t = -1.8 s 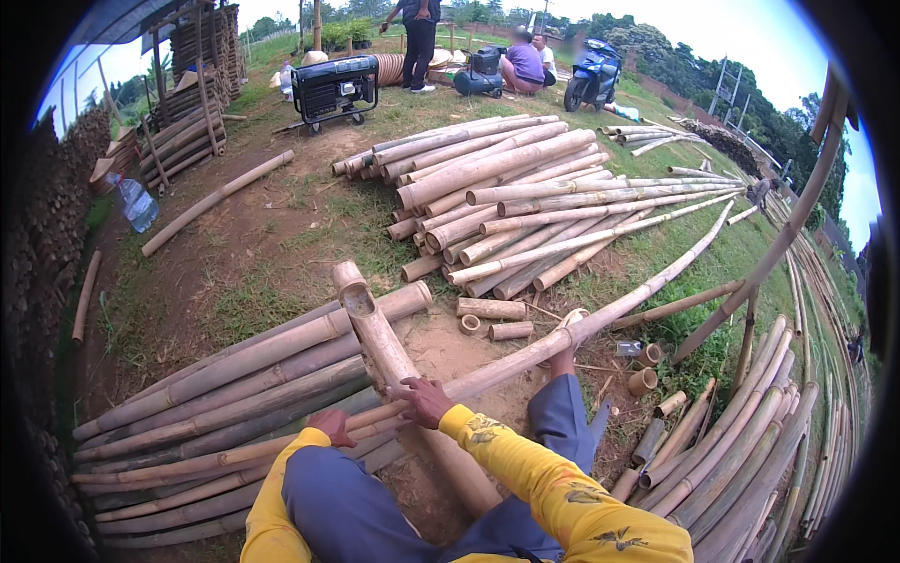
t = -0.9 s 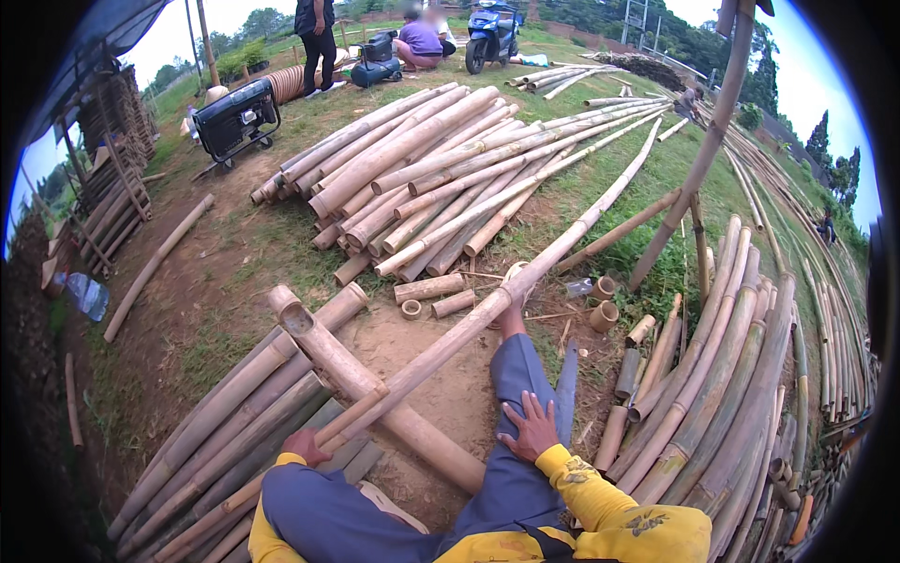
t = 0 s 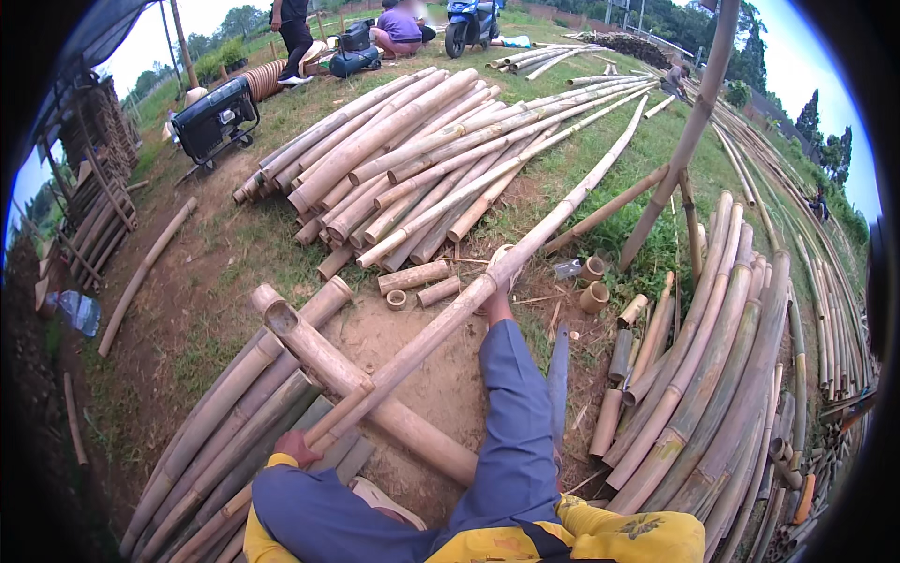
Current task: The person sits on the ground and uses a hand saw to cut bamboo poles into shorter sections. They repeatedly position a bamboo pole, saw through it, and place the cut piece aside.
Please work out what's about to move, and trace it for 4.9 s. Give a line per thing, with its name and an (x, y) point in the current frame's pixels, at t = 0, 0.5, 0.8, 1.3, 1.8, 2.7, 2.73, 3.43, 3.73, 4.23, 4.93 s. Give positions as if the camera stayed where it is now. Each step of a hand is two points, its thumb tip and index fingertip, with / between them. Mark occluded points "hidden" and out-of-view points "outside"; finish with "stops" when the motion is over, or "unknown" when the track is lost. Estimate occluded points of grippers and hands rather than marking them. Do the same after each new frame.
hand saw: (558, 383) (558, 371) (558, 374) (596, 393) (538, 331) (404, 402) (402, 401) (386, 390) (413, 422) (408, 414) (379, 386)
long pale bamboo pole: (436, 332) (421, 349) (423, 346) (433, 335) (427, 335) (410, 358) (408, 358) stops
thin split bamboo stick: (281, 462) (280, 461) (278, 459) (298, 451) (280, 456) (285, 446) stops
left hand: (322, 457)/(308, 439) (320, 457)/(305, 438) (316, 460)/(303, 441) (319, 454)/(306, 437) (319, 451)/(303, 435) (325, 451)/(312, 436) (324, 449)/(312, 435) (324, 445)/(313, 429) (322, 448)/(311, 432) (324, 447)/(311, 432) (327, 443)/(310, 418)
right hand: (538, 475)/(542, 469) (543, 482)/(549, 471) (548, 483)/(554, 468) (602, 450)/(612, 440) (567, 436)/(575, 421) (467, 458)/(467, 446) (464, 457)/(464, 445) (440, 442)/(442, 434) (468, 468)/(463, 453) (468, 468)/(463, 453) (425, 422)/(429, 417)

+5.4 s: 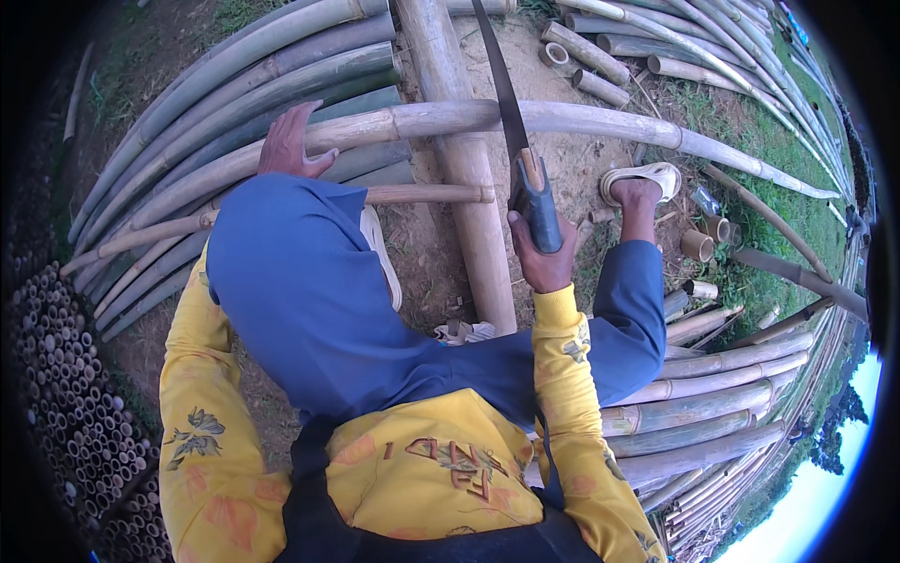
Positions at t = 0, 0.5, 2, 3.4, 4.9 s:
hand saw: (515, 134) (521, 184) (519, 171) (517, 144) (537, 277)
long pale bamboo pole: (485, 115) (516, 114) (518, 118) (517, 116) (506, 120)
left hand: (329, 152)/(317, 104) (340, 151)/(329, 122) (339, 156)/(331, 123) (339, 156)/(330, 126) (336, 162)/(334, 131)
right hand: (507, 216)/(513, 212) (515, 276)/(522, 264) (515, 272)/(522, 257) (519, 243)/(523, 238) (540, 373)/(546, 353)

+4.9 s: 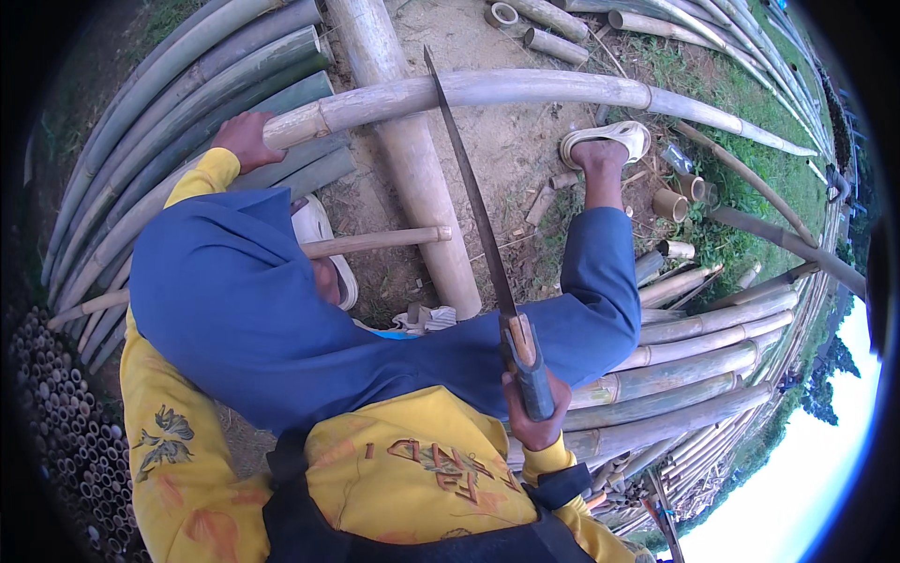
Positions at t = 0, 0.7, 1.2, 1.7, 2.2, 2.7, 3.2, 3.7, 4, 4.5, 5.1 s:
hand saw: (494, 260) (462, 122) (462, 130) (468, 176) (460, 126) (479, 192) (476, 198) (465, 158) (469, 164) (484, 182) (492, 198)
long pale bamboo pole: (457, 89) (469, 93) (467, 96) (464, 102) (465, 78) (459, 90) (458, 101) (457, 69) (458, 72) (439, 99) (444, 96)
left hand: (279, 155)/(275, 122) (289, 147)/(277, 113) (288, 151)/(274, 126) (288, 168)/(277, 130) (283, 142)/(276, 107) (286, 150)/(276, 116) (284, 163)/(276, 125) (276, 128)/(265, 97) (278, 127)/(266, 95) (290, 156)/(279, 128) (295, 155)/(284, 125)
right hand: (503, 363)/(508, 342) (470, 224)/(481, 217) (471, 240)/(479, 230) (478, 283)/(484, 269) (465, 216)/(474, 205) (493, 292)/(501, 278) (488, 291)/(496, 283) (470, 265)/(479, 246) (477, 258)/(486, 242) (505, 285)/(511, 276) (516, 307)/(521, 301)

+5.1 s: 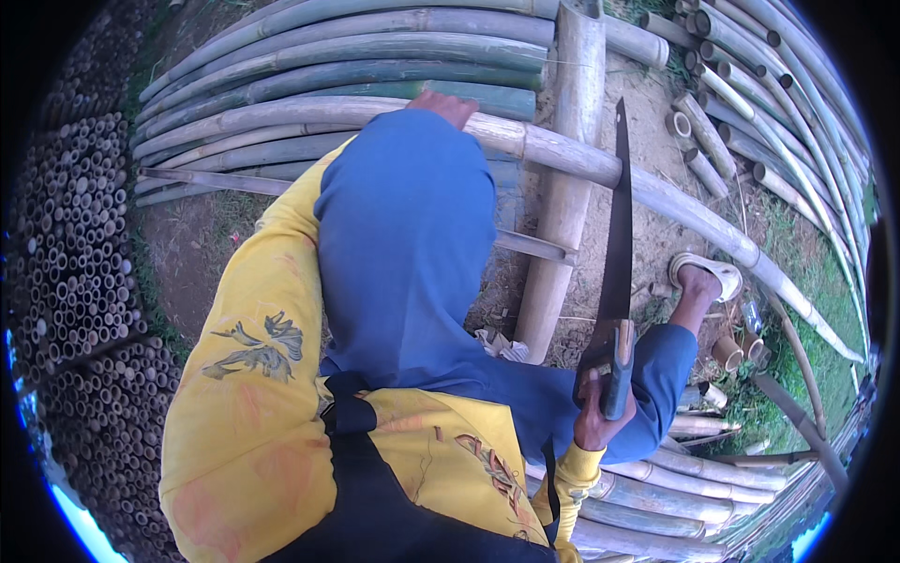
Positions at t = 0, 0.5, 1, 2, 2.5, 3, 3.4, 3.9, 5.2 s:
hand saw: (616, 274) (614, 212) (604, 243) (606, 301) (608, 278) (611, 255) (616, 237) (617, 244) (632, 317)
long pale bamboo pole: (607, 169) (621, 176) (621, 179) (620, 190) (620, 189) (609, 173) (612, 148) (624, 161) (637, 166)
left hand: (462, 146)/(463, 114) (451, 144)/(455, 109) (448, 142)/(450, 108) (454, 163)/(460, 122) (456, 158)/(462, 120) (466, 148)/(478, 110) (466, 126)/(471, 94) (458, 128)/(471, 96) (459, 140)/(468, 106)
right hand: (592, 372)/(598, 368) (584, 293)/(593, 290) (574, 327)/(586, 320) (575, 394)/(587, 386) (578, 369)/(590, 362) (581, 347)/(593, 335) (584, 327)/(592, 328) (586, 330)/(599, 320) (588, 423)/(600, 410)

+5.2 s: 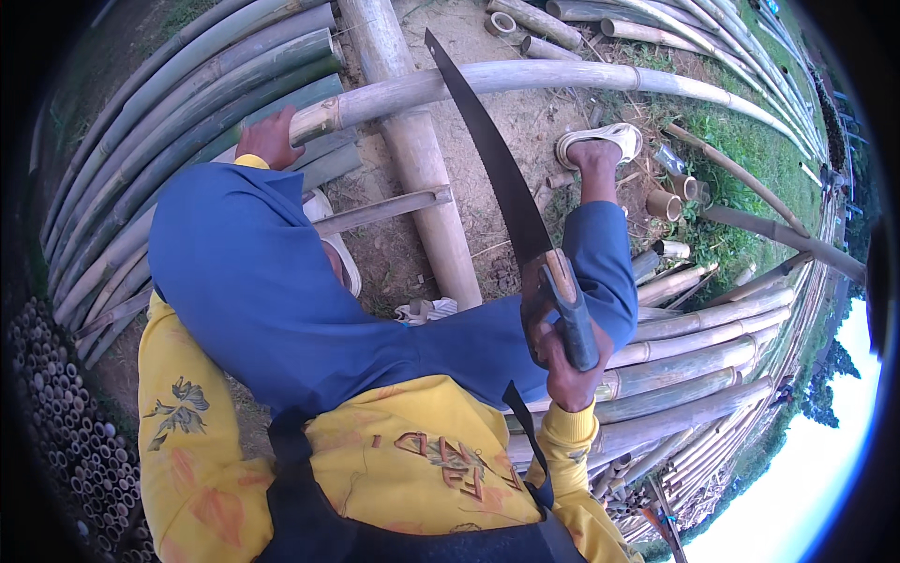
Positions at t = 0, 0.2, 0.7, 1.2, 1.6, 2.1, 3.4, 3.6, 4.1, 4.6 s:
hand saw: (523, 218) (521, 261) (511, 237) (503, 224) (500, 218) (508, 124) (520, 140) (539, 146) (446, 152) (308, 180)
long pale bamboo pole: (464, 79) (469, 83) (459, 80) (455, 76) (454, 72) (425, 72) (581, 41) stops
pale bamboo section: hidden hidden hidden hidden hidden hidden (193, 168) (214, 175) (195, 206) (184, 211)
left hand: (296, 150)/(289, 116) (291, 151)/(285, 115) (292, 150)/(287, 116) (291, 154)/(287, 115) (287, 152)/(285, 117) (291, 155)/(288, 120) (226, 167)/(223, 125) (236, 176)/(234, 141) (242, 181)/(225, 154) (181, 216)/(193, 230)
right hand: (536, 342)/(542, 323) (532, 365)/(536, 343) (523, 341)/(527, 315) (518, 330)/(522, 307) (514, 326)/(520, 300) (514, 243)/(521, 235) (545, 235)/(545, 236) (496, 221)/(510, 215) (418, 229)/(442, 213) (355, 140)/(354, 93)

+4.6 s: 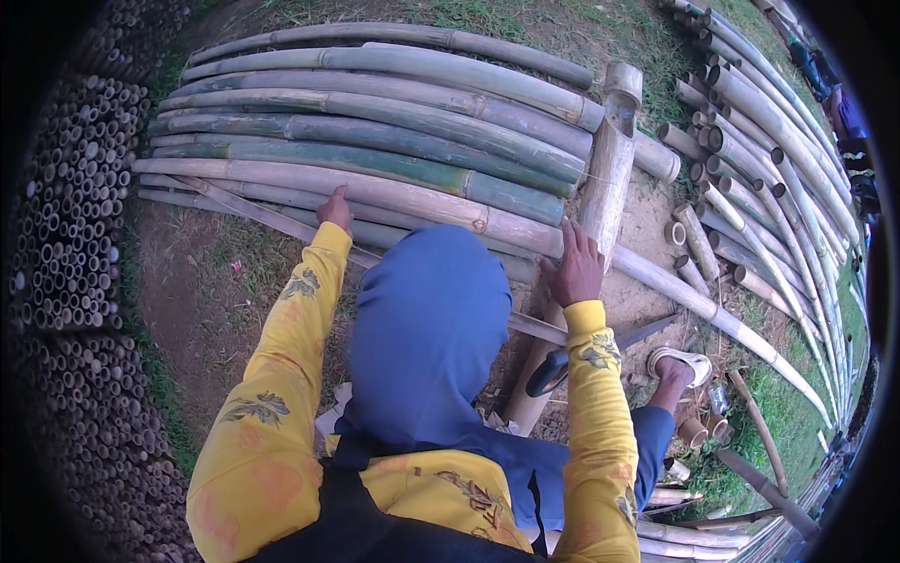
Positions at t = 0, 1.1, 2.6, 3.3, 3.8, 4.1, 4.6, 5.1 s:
pale bamboo section: (359, 189) (387, 82) (350, 162) (389, 98) (408, 39) (402, 35) stops
green bamboo section: (354, 159) (354, 159) (354, 159) (354, 159) (354, 159) (368, 174) (358, 185) (398, 86)
left hand: (342, 184)/(339, 202) (370, 66)/(365, 83) (342, 166)/(330, 182) (387, 83)/(382, 94) (360, 110)/(346, 88) (337, 191)/(320, 178) (317, 157)/(321, 168) (360, 85)/(354, 87)
right hand: (540, 263)/(565, 228) (588, 166)/(605, 131) (529, 236)/(557, 243) (587, 184)/(590, 192) (596, 99)/(601, 100) (540, 201)/(566, 200) (563, 232)/(560, 241) (626, 163)/(627, 171)

